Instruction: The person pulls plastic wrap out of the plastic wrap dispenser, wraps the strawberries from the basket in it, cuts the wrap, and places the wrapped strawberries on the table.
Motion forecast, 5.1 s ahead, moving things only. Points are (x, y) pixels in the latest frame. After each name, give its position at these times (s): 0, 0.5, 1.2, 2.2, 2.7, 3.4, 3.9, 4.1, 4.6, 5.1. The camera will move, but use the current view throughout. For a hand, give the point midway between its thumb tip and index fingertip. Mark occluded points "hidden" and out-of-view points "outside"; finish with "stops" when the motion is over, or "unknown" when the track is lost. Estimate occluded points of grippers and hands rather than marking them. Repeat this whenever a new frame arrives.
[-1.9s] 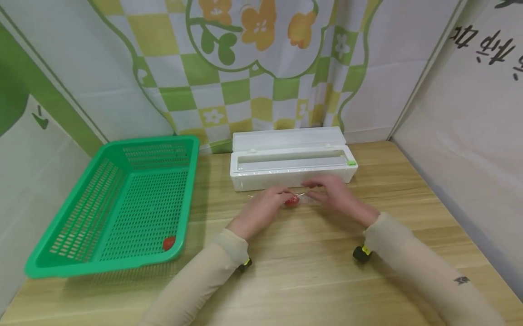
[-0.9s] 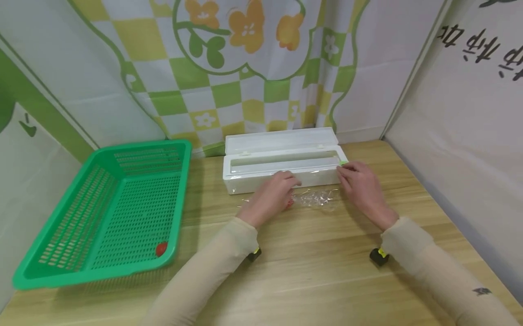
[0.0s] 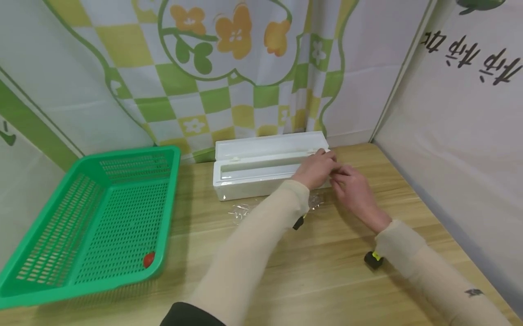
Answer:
red strawberry: (276, 208) (276, 208) (276, 208) (276, 208) (276, 208) (276, 208) (275, 206) (275, 210) (274, 222) (272, 239)
sheet of clear plastic wrap: (311, 199) (309, 200) (289, 201) (284, 203) (281, 203) (284, 202) (287, 203) (287, 204) (277, 211) (276, 227)
left hand: (326, 170) (321, 171) (284, 174) (230, 176) (211, 177) (261, 200) (271, 207) (270, 210) (270, 224) (268, 239)
right hand: (321, 178) (321, 176) (319, 175) (320, 176) (320, 176) (321, 176) (324, 171) (316, 175) (275, 223) (265, 240)

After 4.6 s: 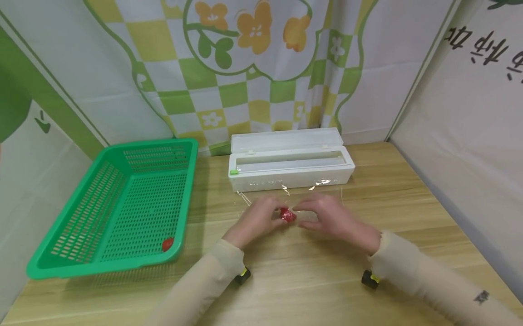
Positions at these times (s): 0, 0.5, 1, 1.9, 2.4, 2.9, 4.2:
red strawberry: (288, 215) (286, 232) (284, 240) (281, 237) (279, 231) (277, 226) (279, 218)
sheet of clear plastic wrap: (291, 205) (289, 221) (284, 230) (279, 235) (279, 229) (281, 226) (274, 218)
left hand: (283, 217) (281, 231) (275, 241) (273, 237) (270, 231) (267, 225) (262, 217)
right hand: (288, 216) (278, 232) (277, 237) (277, 233) (277, 229) (275, 226) (269, 219)

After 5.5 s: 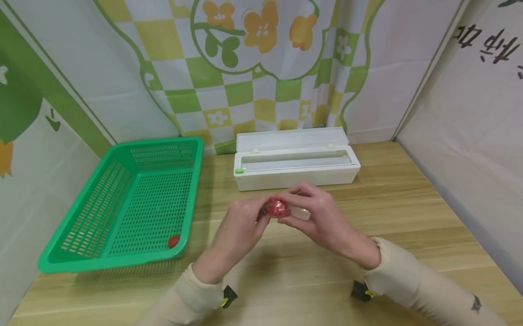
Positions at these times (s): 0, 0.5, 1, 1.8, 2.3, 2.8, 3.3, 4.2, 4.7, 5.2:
red strawberry: (278, 208) (279, 205) (272, 203) (270, 208) (264, 203) (268, 208) (271, 212) (264, 204) (270, 216) (271, 211)
sheet of clear plastic wrap: (280, 209) (281, 207) (287, 211) (285, 215) (280, 211) (283, 221) (282, 232) (281, 232) (287, 211) (286, 205)
left hand: (268, 206) (273, 204) (270, 200) (270, 204) (265, 201) (269, 203) (268, 206) (260, 198) (267, 212) (265, 205)
right hand: (269, 208) (270, 204) (283, 179) (271, 200) (270, 200) (274, 202) (272, 210) (272, 222) (280, 211) (275, 204)

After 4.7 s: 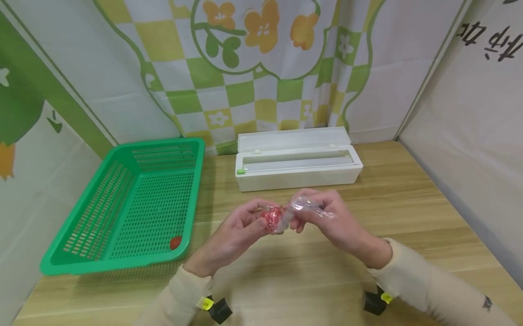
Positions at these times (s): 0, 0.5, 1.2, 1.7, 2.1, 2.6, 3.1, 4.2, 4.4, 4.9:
red strawberry: (272, 217) (273, 213) (261, 203) (272, 215) (272, 210) (265, 205) (275, 211) (278, 212) (280, 213) (272, 208)
sheet of clear plastic wrap: (288, 212) (288, 206) (280, 201) (284, 214) (282, 210) (279, 205) (285, 211) (281, 212) (282, 213) (273, 208)
left hand: (268, 213) (267, 206) (266, 201) (276, 213) (275, 209) (271, 202) (275, 208) (267, 201) (269, 201) (273, 204)
right hand: (282, 212) (277, 205) (277, 203) (279, 199) (277, 199) (276, 202) (278, 194) (277, 200) (279, 202) (276, 205)

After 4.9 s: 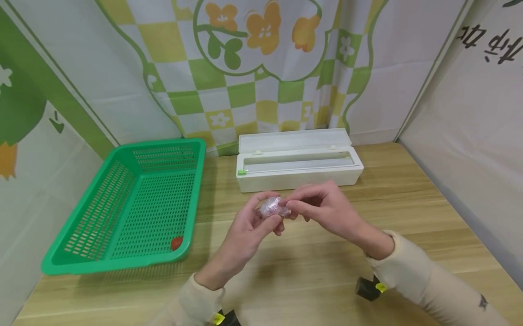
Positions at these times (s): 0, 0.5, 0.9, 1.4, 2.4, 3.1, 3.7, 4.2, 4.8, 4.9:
red strawberry: (273, 208) (273, 208) (275, 211) (278, 209) (278, 209) (277, 205) (277, 213) (280, 218) (283, 217) (284, 214)
sheet of clear plastic wrap: (275, 208) (273, 207) (274, 208) (278, 208) (279, 209) (277, 207) (277, 215) (280, 219) (283, 218) (284, 216)
left hand: (274, 204) (271, 199) (271, 202) (272, 197) (273, 207) (272, 206) (272, 213) (272, 216) (274, 215) (275, 213)

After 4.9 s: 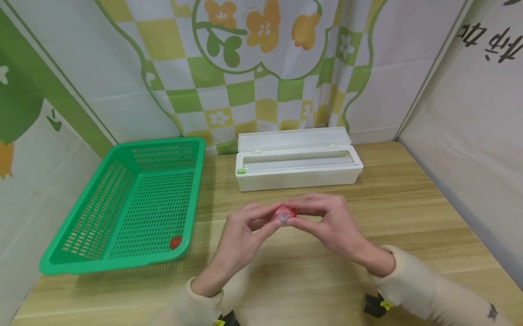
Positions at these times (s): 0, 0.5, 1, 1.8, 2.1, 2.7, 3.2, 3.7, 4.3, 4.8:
red strawberry: (284, 214) (313, 200) (375, 191) (393, 201) (394, 200) (393, 200) (391, 200) (391, 200) hidden hidden
sheet of clear plastic wrap: (284, 216) (311, 202) (374, 191) (392, 202) (393, 201) (392, 201) (391, 201) (391, 201) hidden hidden
left hand: (275, 212) (271, 198) (261, 181) unknown
right hand: (278, 212) (309, 196) (367, 184) (382, 191) (381, 190) (386, 185) (366, 162) (334, 153) (334, 156) (329, 157)

